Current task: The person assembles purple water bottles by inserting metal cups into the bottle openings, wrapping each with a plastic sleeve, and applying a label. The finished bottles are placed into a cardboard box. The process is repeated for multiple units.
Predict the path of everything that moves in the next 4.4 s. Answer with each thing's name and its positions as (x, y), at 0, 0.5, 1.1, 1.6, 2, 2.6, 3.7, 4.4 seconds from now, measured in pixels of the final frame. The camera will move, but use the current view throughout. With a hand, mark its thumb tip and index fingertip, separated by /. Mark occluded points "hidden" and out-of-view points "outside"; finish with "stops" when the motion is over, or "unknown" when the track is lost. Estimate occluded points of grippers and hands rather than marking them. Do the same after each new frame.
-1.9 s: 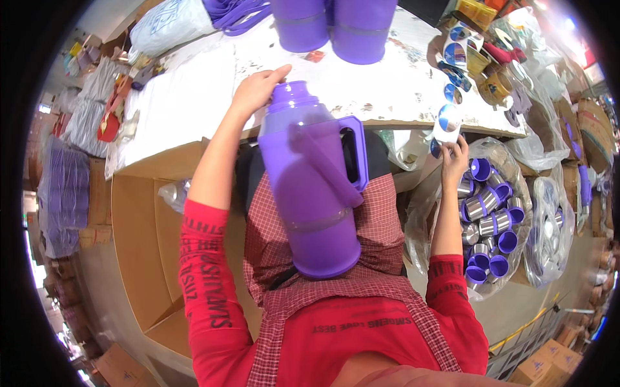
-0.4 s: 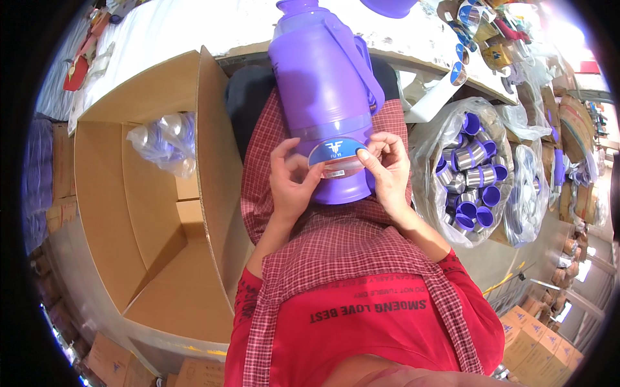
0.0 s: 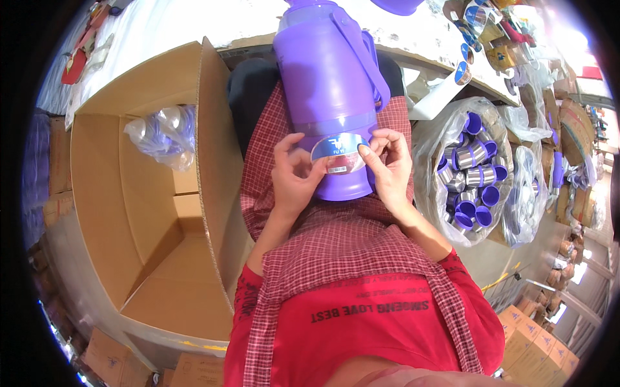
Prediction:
purple thermos bottle: (327, 100) (300, 98) (286, 104) (370, 112) (374, 108) (363, 117) (360, 106) (347, 110)
steel cup with purple rim: hidden hidden (434, 171) (408, 14) outside (384, 18) (364, 15) (342, 45)
clear plastic sleeve: hidden hidden hidden hidden hidden hidden (211, 17) outside
oval blue and brown label: (340, 154) (292, 147) hidden hidden hidden hidden hidden hidden
left hand: (323, 160)/(299, 135) outside outside/(280, 2) outside outside (372, 17)/outside outside outside
right hand: (361, 151)/(372, 135) (395, 162)/(406, 134) (427, 165)/(432, 162) outside outside (407, 10)/outside (381, 5)/outside (391, 26)/(381, 26)

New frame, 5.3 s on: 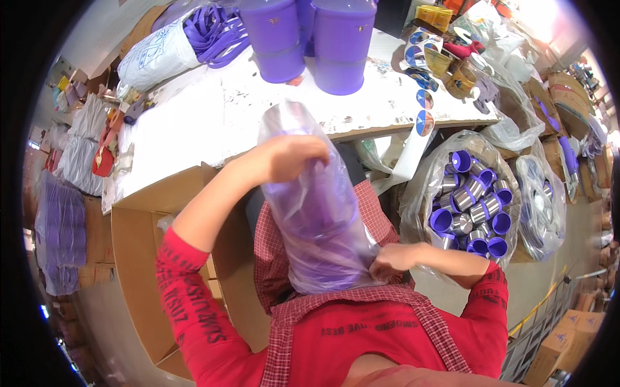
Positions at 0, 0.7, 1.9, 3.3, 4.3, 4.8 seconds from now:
purple thermos bottle: (315, 213) (192, 292) hidden hidden hidden hidden
purple thermos bottle: (343, 44) (343, 44) (337, 68) (302, 200) (306, 192) (308, 193)
steel cup with purple rim: (291, 128) (160, 238) hidden hidden hidden hidden
clear plastic sleeve: (313, 203) (185, 283) hidden hidden hidden hidden
oval blue and brown label: hidden hidden hidden (427, 124) (322, 247) (319, 240)
left hand: (298, 165)/(314, 158) (177, 313)/(178, 310) (176, 183)/(179, 175) (235, 166)/(233, 160) (308, 252)/(288, 230) (305, 246)/(280, 226)
right hand: (384, 276)/(378, 277) (337, 126)/(335, 127) (407, 35)/(405, 32) (428, 113)/(430, 107) (336, 238)/(345, 217) (335, 234)/(342, 212)

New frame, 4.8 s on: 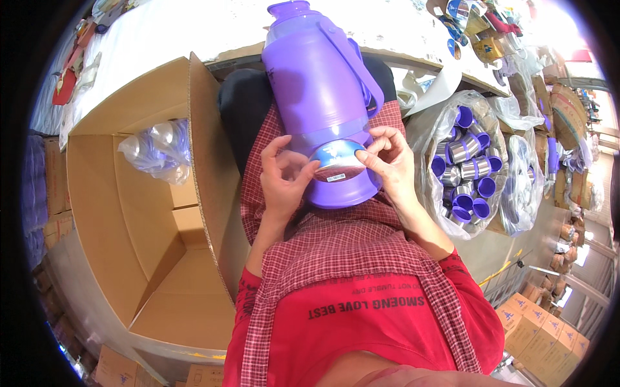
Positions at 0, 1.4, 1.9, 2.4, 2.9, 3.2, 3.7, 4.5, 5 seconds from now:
purple thermos bottle: (320, 104) (312, 98) (272, 112) (302, 119) (349, 101) (346, 102) (347, 115) (339, 115) (339, 115)
steel cup with purple rim: hidden hidden (453, 200) (464, 137) outside (350, 3) (348, 17) (342, 12) (342, 12)
clear plastic sleeve: hidden hidden hidden hidden hidden hidden hidden outside (336, 63)
left hand: (316, 166)/(287, 138) (265, 111)/(245, 96) (253, 9)/(274, 8) (288, 7)/(291, 11) outside (330, 6)/outside (327, 14)/(318, 1) (308, 11)/(316, 11) (281, 146)/(286, 147)
right hand: (361, 155)/(370, 132) (340, 182)/(344, 138) (451, 189)/(458, 188) (474, 142)/(476, 135) (388, 3)/outside outside (366, 14)/(354, 5) (331, 15)/(321, 19) (408, 100)/(404, 105)

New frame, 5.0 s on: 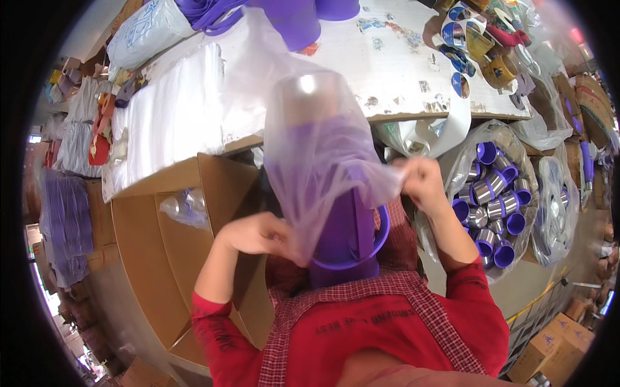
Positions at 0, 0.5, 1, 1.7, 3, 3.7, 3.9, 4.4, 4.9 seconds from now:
purple thermos bottle: (331, 203) (335, 208) (204, 191) (275, 273) hidden hidden hidden hidden hidden
purple thermos bottle: (294, 21) (294, 21) (294, 21) (294, 21) (327, 189) (313, 191) stops
steel cup with purple rim: (310, 104) (304, 119) (278, 93) hidden hidden hidden hidden hidden hidden
clear plastic sleeve: (320, 155) (333, 201) (204, 191) (274, 274) hidden hidden hidden hidden hidden
oval blue and brown label: hidden hidden hidden hidden (442, 106) (442, 190) (423, 223) (419, 231) (441, 213)
white strip of oval labels: (460, 97) (460, 97) hidden hidden (445, 85) (448, 113) (445, 115) (438, 151) (453, 138)
small blue metal weight: (459, 62) (459, 62) (459, 62) (459, 62) (459, 62) (449, 54) (450, 54) (452, 56) (456, 59)
left hand: (279, 241)/(285, 239) (286, 199)/(286, 182) (169, 271)/(157, 263) (265, 244)/(262, 241) (318, 97)/(311, 69) (431, 199)/(443, 197) (413, 230)/(427, 223) (408, 248)/(422, 232) (445, 212)/(445, 201)
right hand: (399, 178)/(396, 182) (388, 292)/(386, 291) (419, 93)/(412, 91) (344, 18)/(348, 6) (438, 106)/(447, 93) (454, 65)/(452, 48) (455, 64)/(452, 48) (450, 140)/(452, 136) (455, 204)/(462, 192)

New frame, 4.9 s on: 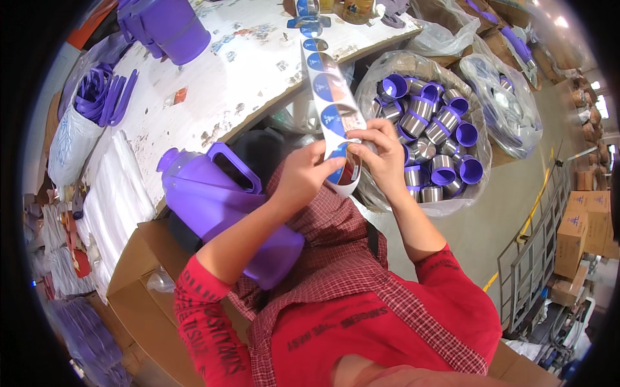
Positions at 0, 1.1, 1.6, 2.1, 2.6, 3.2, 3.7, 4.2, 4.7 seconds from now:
steel cup with purple rim: hidden hidden hidden hidden hidden (409, 125) (171, 139) (171, 149) (176, 147)
oval blue and brown label: (342, 166) (269, 257) (263, 252) (265, 248) (250, 262) hidden hidden hidden hidden
white strip of oval labels: (327, 92) (318, 63) stops
left hand: (341, 164)/(342, 153) (261, 267)/(260, 268) (252, 261)/(250, 262) (239, 260)/(235, 269) (163, 155)/(167, 153) (151, 169)/(163, 158) (141, 170)/(139, 130) (165, 160)/(156, 136) (170, 163)/(166, 135)
right hand: (352, 150)/(352, 135) (277, 247)/(286, 246) (271, 238)/(280, 237) (269, 220)/(271, 198) (383, 148)/(389, 130) (412, 110)/(419, 108) (181, 106)/(176, 109) (179, 116)/(177, 116) (188, 126)/(182, 116)

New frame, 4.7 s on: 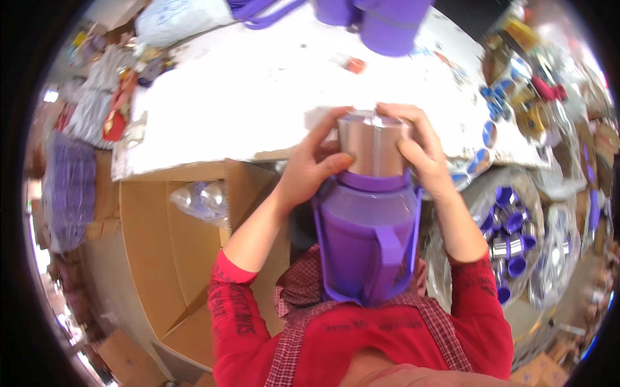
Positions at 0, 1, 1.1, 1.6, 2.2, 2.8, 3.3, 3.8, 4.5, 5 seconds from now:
purple thermos bottle: (368, 240) (358, 233) (358, 233) (358, 233) (360, 255) (194, 283) (238, 246) (231, 240) hidden hidden
purple thermos bottle: (393, 24) (393, 24) (393, 24) (393, 24) (393, 24) (393, 24) (393, 24) (399, 3) (327, 208) (351, 226)
steel cup with purple rim: (373, 149) (359, 139) (359, 139) (359, 139) (335, 130) (196, 241) hidden hidden hidden hidden
clear plastic sleeve: hidden (309, 96) (313, 83) (359, 196) (344, 279) (198, 280) (237, 250) (230, 241) hidden hidden
oval blue and brown label: hidden hidden hidden hidden hidden hidden hidden hidden (432, 192) (456, 188)
white strip of oval labels: (484, 147) (484, 147) (484, 147) (484, 147) (484, 147) (484, 147) (484, 147) (484, 147) (484, 147) (497, 160)
left hand: (351, 155)/(349, 110) (307, 93)/(318, 98) (335, 105)/(348, 109) (301, 272)/(306, 270) (366, 218)/(388, 215) (194, 267)/(187, 261) (256, 224)/(253, 218) (227, 222)/(229, 219) (322, 127)/(312, 110) (473, 213)/(473, 199)
right hand: (405, 145)/(390, 116) (369, 98)/(363, 97) (373, 98)/(368, 101) (419, 239)/(417, 241) (426, 293)/(424, 293) (411, 134)/(410, 137) (428, 129)/(429, 135) outside (459, 180)/(463, 178) (482, 200)/(489, 197)

